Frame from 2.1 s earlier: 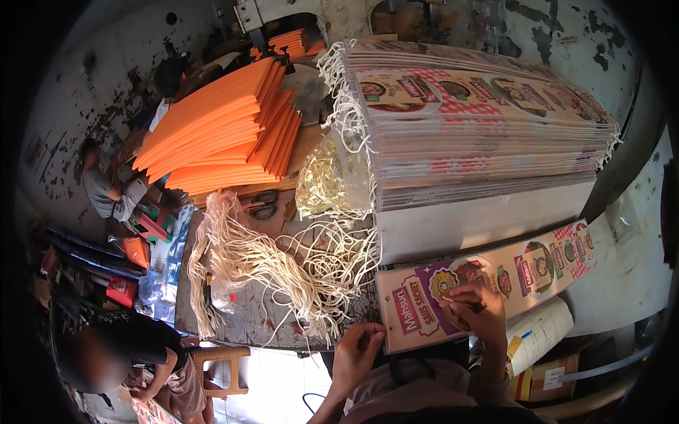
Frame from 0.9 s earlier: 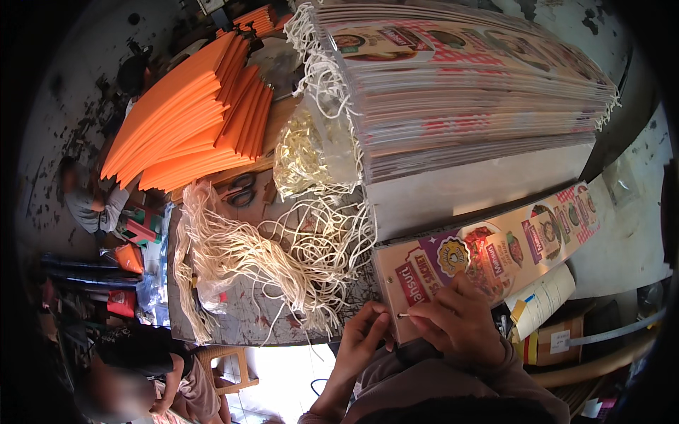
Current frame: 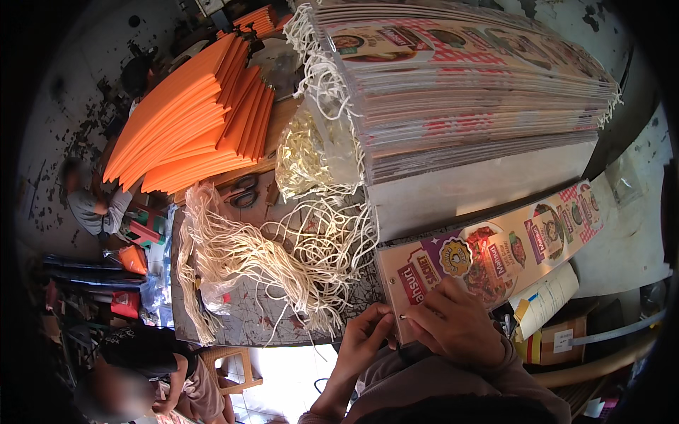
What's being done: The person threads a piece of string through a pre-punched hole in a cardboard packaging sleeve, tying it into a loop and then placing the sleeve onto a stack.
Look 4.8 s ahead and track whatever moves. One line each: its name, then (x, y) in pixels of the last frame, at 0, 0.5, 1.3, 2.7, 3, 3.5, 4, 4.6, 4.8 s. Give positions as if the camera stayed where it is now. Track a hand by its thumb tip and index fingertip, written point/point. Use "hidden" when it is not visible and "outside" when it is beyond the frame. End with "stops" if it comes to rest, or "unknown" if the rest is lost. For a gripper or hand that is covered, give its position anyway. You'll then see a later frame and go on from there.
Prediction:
piece of white string: (403, 317) (399, 320) (369, 322) (426, 318) (414, 322) stops
left hand: (387, 315)/(397, 316) (388, 318)/(396, 314) (300, 334)/(303, 333) (376, 297)/(375, 288) (377, 292)/(383, 287) (383, 292)/(388, 278) stops
right hand: (416, 323)/(410, 311) (402, 327)/(408, 315) (431, 327)/(429, 316) (435, 282)/(435, 265) (416, 290)/(417, 280) (403, 292)/(407, 282) (396, 288)/(407, 281) (399, 292)/(401, 283) (397, 294)/(400, 284)

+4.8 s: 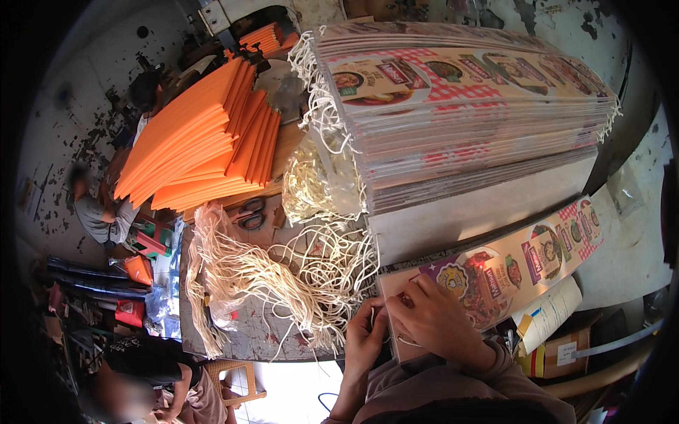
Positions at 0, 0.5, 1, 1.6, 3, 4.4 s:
piece of white string: (410, 342) (409, 342) (407, 342) (383, 307) (352, 332) (370, 341)
left hand: (384, 310)/(389, 299) (384, 312)/(388, 304) (384, 312)/(386, 301) (383, 312)/(386, 299) (336, 337)/(333, 341) (365, 328)/(364, 295)
right hand: (397, 315)/(399, 306) (394, 314)/(400, 305) (396, 316)/(393, 306) (394, 313)/(400, 306) (377, 340)/(372, 321) (374, 348)/(375, 343)

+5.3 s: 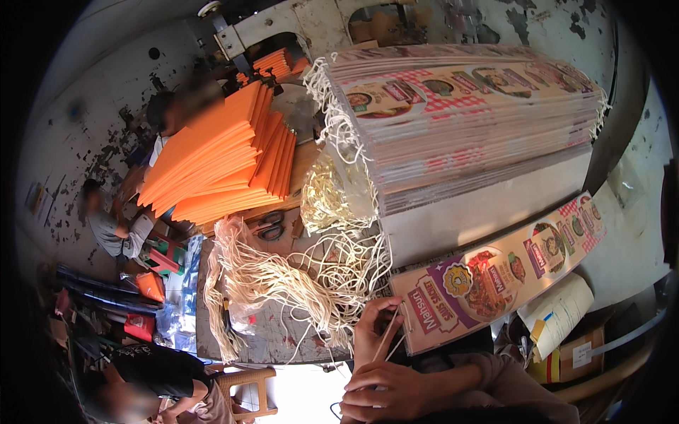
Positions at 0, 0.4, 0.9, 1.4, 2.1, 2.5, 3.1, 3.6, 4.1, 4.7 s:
piece of white string: (388, 339) (394, 334) (423, 340) (420, 345) (415, 338) (410, 338) (410, 342) stops
left hand: (401, 318)/(395, 301) (402, 316)/(401, 303) (399, 315)/(403, 303) (397, 316)/(402, 302) (398, 311)/(401, 304) (395, 311)/(397, 305) (393, 315)/(398, 310) (391, 315)/(397, 309) (385, 320)/(396, 312) (384, 321)/(397, 314)
right hand: (362, 419)/(343, 410) (369, 420)/(356, 408) (446, 356)/(449, 355) (443, 356)/(448, 354) (437, 310)/(442, 306) (426, 303)/(433, 301) (419, 307)/(425, 303) stops

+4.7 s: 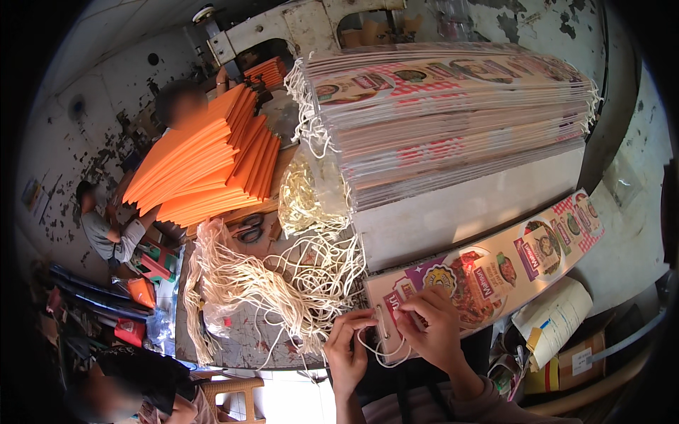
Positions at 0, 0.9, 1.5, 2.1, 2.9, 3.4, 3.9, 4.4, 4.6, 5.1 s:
left hand: (360, 328)/(373, 320) (361, 325)/(370, 318) (362, 324)/(372, 317) (375, 327)/(380, 320) (376, 329)/(382, 319) (378, 326)/(381, 319) (378, 327)/(380, 321) (372, 331)/(378, 321) stops

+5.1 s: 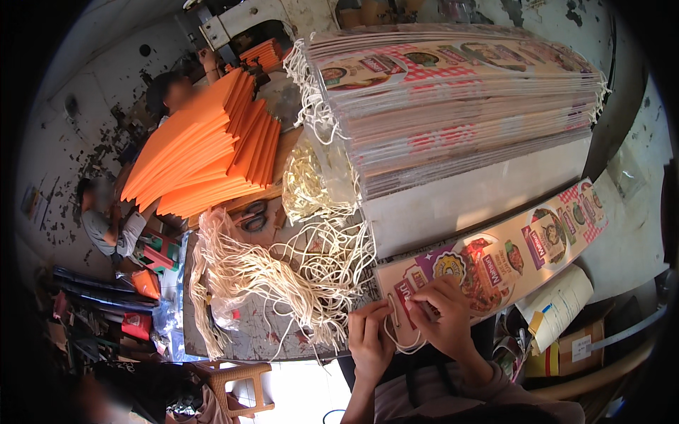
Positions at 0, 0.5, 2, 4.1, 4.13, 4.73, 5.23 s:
piece of white string: (402, 342) (392, 331) (394, 345) (389, 341) (388, 344) (367, 363) (359, 330)
left hand: (381, 317)/(387, 308) (384, 386)/(408, 365) (390, 358)/(394, 351) (384, 352)/(375, 350) (382, 354)/(373, 352) (363, 371)/(351, 366) (339, 329)/(320, 322)
right hand: (411, 304)/(416, 300) (416, 335)/(421, 336) (395, 349)/(400, 340) (398, 339)/(400, 339) (398, 341)/(400, 341) (383, 357)/(379, 352) (390, 368)/(388, 342)

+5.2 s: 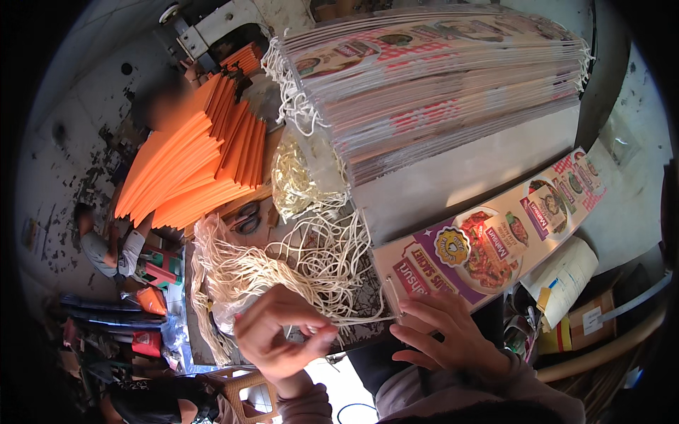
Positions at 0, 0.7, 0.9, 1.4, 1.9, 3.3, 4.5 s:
printed cardboard packaging sleeve: (501, 233) (487, 190) (476, 184) (462, 183) stops
piece of white string: (361, 321) (335, 253) (323, 247) (360, 227) hidden hidden hidden
piece of white string: hidden hidden hidden hidden (349, 322) (464, 294) (406, 283)
left hand: (340, 322)/(318, 316) (297, 258)/(285, 261) (272, 240)/(269, 242) (339, 227)/(336, 217) (317, 216)/(316, 216) (328, 229)/(328, 234) (396, 307)/(363, 284)
right hand: (399, 359)/(394, 332) (527, 167)/(524, 154) (506, 159)/(502, 146) (483, 222)/(482, 211) (360, 344)/(357, 330) (615, 263)/(610, 265) (441, 290)/(434, 280)

